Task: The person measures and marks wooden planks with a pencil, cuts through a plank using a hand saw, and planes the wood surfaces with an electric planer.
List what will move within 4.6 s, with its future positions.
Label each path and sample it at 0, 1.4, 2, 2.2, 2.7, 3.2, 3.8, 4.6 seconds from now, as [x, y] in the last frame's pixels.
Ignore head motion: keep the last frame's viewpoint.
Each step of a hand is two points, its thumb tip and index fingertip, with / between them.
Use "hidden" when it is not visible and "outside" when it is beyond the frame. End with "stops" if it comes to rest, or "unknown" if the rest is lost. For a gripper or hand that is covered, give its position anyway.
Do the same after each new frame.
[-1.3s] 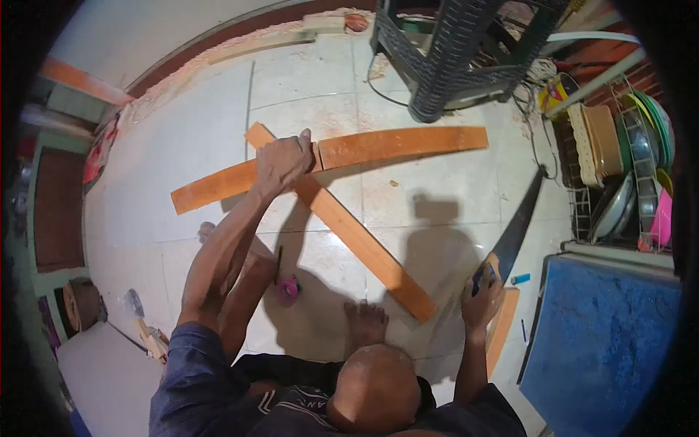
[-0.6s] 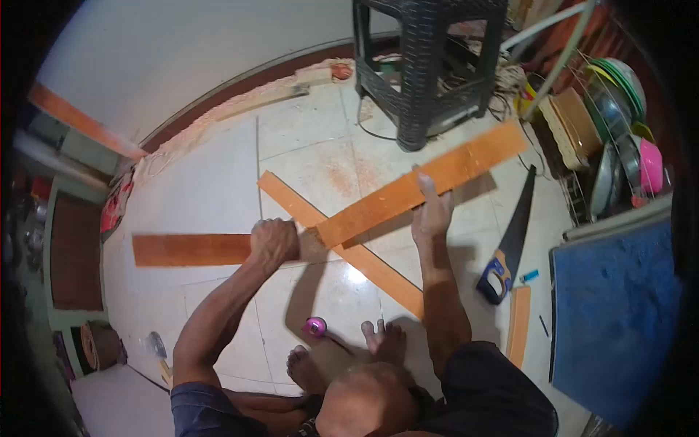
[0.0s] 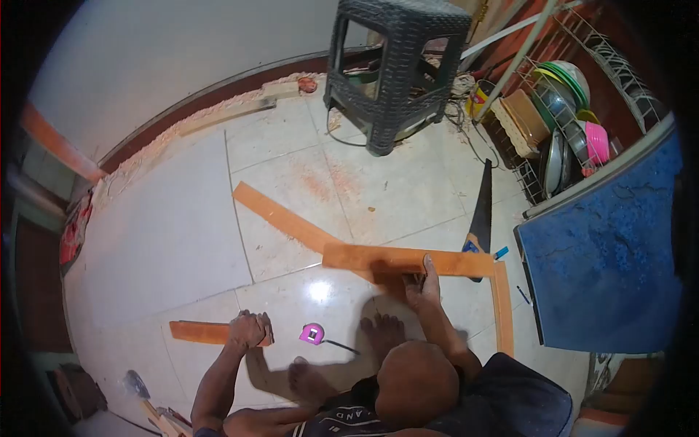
wide orange wooden plank: [410, 261] [358, 239] [369, 237] [371, 233] [302, 220] [244, 218] stops
short reddish-brown wooden plank: [218, 333] [195, 349] [195, 349] [195, 349] [182, 417] [194, 423] stops
long orange wooden beam: [315, 238] [308, 227] [329, 218] [330, 214] [270, 214] [222, 222] stops
light orange wooden plank: [502, 309] [502, 309] [502, 309] [502, 309] [502, 309] [502, 309] [502, 291] [204, 203]
large white sheet panel: [158, 229] [158, 229] [156, 250] [161, 271] [153, 323] [131, 312] stops
left hand: [261, 318]/[255, 324] [279, 302]/[278, 299] [253, 296]/[248, 281] [247, 343]/[240, 334] [223, 416]/[219, 416] [250, 333]/[247, 330] [258, 348]/[255, 342] outside
right hand: [426, 256]/[418, 254] [358, 270]/[359, 235] [383, 281]/[388, 249] [382, 276]/[386, 244] [307, 245]/[300, 212] [452, 307]/[476, 288] [472, 331]/[482, 329] [257, 229]/[257, 194]

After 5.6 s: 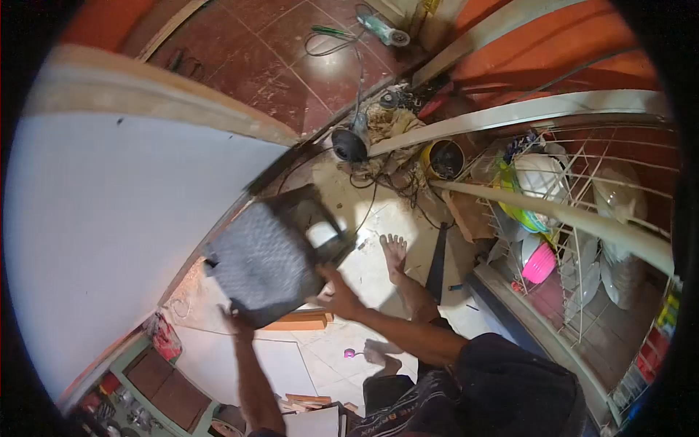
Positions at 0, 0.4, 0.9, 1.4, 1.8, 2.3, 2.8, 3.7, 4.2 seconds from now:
black woven plastic stool: [273, 257] [264, 281] [260, 282] hidden hidden hidden hidden hidden hidden
teal electric planer: hidden hidden [158, 108] [158, 108] [158, 108] [158, 108] [154, 109] [147, 105] [110, 62]
gray-blue electric drill: hidden hidden [171, 81] [171, 81] [171, 81] [171, 81] [161, 83] [164, 58] [164, 58]
left hand: [219, 305]/[233, 299] [238, 291]/[223, 286] [234, 280]/[229, 285] [230, 179]/[238, 192] [237, 65]/[247, 76] [229, 63]/[236, 67] [166, 100]/[168, 104] [152, 102]/[156, 105] [117, 53]/[122, 57]
right hand: [309, 299]/[317, 265] [331, 283]/[333, 273] [421, 207]/[421, 211] [370, 98]/[377, 106] outside [215, 20]/[219, 19] [174, 88]/[164, 83] [179, 47]/[170, 45] [96, 35]/[96, 35]

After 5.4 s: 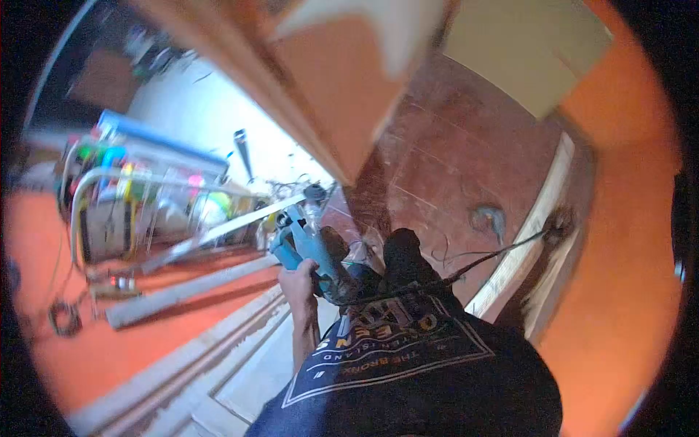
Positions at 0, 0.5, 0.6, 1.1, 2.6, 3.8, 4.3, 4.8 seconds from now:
teal electric planer: [309, 251] [211, 198] [212, 183] [229, 94] [257, 46] [285, 74] stops
blue and yellow extension cord reel: [315, 194] [315, 194] [315, 194] [315, 194] [315, 194] [314, 172] stops
left hand: [310, 261]/[308, 258] [213, 202]/[213, 206] [210, 188]/[210, 194] [217, 95]/[217, 101] [257, 42]/[259, 43] [279, 73]/[278, 74] [278, 74]/[280, 71] [280, 96]/[285, 92]
right hand: [566, 189]/[561, 188] [387, 118]/[385, 123] [379, 111]/[377, 116] [355, 90]/[353, 95] [227, 159]/[227, 162] [303, 157]/[304, 158] [302, 195]/[303, 201] [297, 192]/[298, 197]

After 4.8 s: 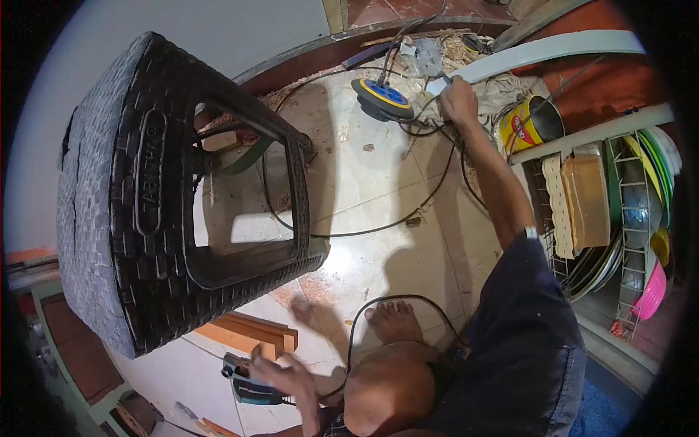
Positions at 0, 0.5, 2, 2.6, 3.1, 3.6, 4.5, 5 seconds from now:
light orange wooden plank: [240, 335] [240, 335] [240, 335] [240, 335] [240, 335] [240, 335] [211, 336] [199, 335]
teal electric planer: [253, 381] [253, 381] [253, 381] [253, 381] [253, 381] [256, 392] [295, 365] [262, 357]
blue and yellow extension cord reel: [383, 99] [380, 97] [374, 127] [376, 128] [367, 163] [367, 163] [367, 163] hidden
left hand: [281, 353]/[262, 348] [379, 100]/[366, 113] [363, 148]/[369, 163] [366, 151]/[366, 162] outside outside [161, 312]/[160, 312] [167, 305]/[165, 301]
right hand: [447, 86]/[453, 82] [424, 166]/[427, 154] [389, 135]/[389, 132] [394, 139]/[395, 137] [309, 330]/[302, 318] [261, 409]/[260, 390] [298, 392]/[306, 374] [265, 381]/[268, 367]

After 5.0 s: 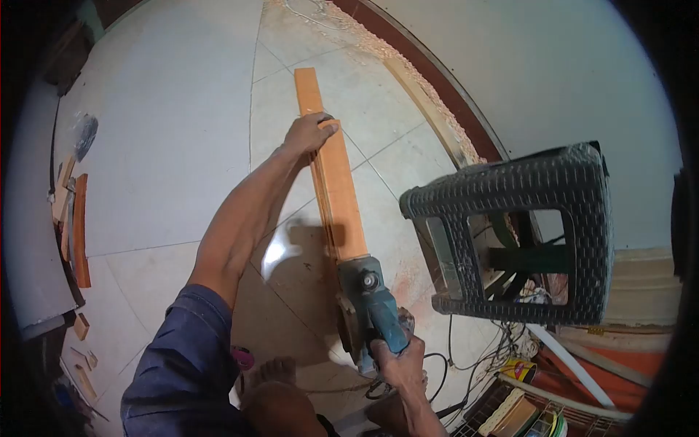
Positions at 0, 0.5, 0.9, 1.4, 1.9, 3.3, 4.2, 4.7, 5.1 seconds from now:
light orange wooden plank: [341, 202] [335, 204] [331, 187] [343, 218] [345, 234] [341, 252] [333, 223] stops
teal electric planer: [369, 311] [346, 199] [334, 126] [340, 151] [376, 350] [342, 185] [356, 237] [331, 122] [360, 251]
left hand: [335, 126]/[328, 119] [287, 109]/[299, 112] [328, 226]/[323, 225] [350, 284]/[332, 263] [322, 163]/[304, 143] [278, 177]/[287, 165] [295, 133]/[312, 136] [272, 142]/[281, 139] [289, 146]/[294, 135]
right hand: [376, 341]/[381, 330] [354, 183]/[360, 200] [337, 90]/[340, 102] [345, 121]/[348, 135] [386, 380]/[388, 376] [349, 163]/[353, 180] [368, 232]/[371, 240] [328, 87]/[330, 98] [370, 254]/[374, 257]

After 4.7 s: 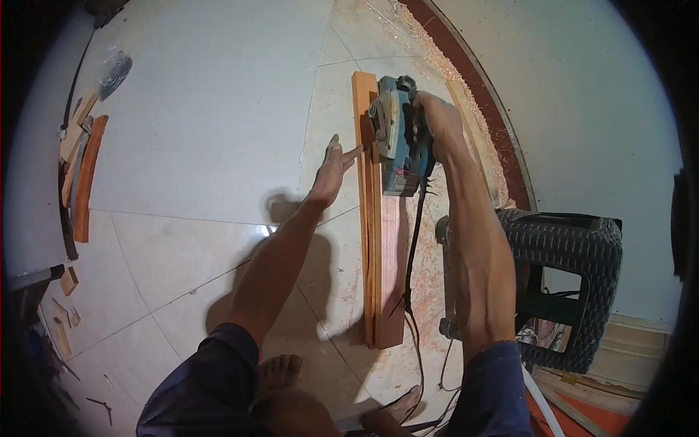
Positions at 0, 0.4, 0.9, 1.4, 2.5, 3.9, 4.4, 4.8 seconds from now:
light orange wooden plank: [392, 240] [392, 239] [392, 242] [390, 252] [401, 256] [389, 237] stops
teal electric planer: [400, 134] [402, 274] [398, 352] [401, 200] [434, 404] [395, 355] [400, 218] [401, 141]
left hand: [336, 139]/[339, 134] [353, 147]/[356, 135] [363, 155]/[372, 139] [355, 160]/[370, 136] [411, 177]/[383, 143] [392, 151]/[384, 130] [352, 123]/[355, 120] [324, 177]/[329, 166]
right hand: [418, 104]/[416, 115] [421, 280]/[419, 281] [406, 380]/[407, 375] [427, 186]/[422, 201] [442, 419]/[439, 416] [398, 384]/[402, 375] [424, 205]/[423, 220] [420, 110]/[418, 124]

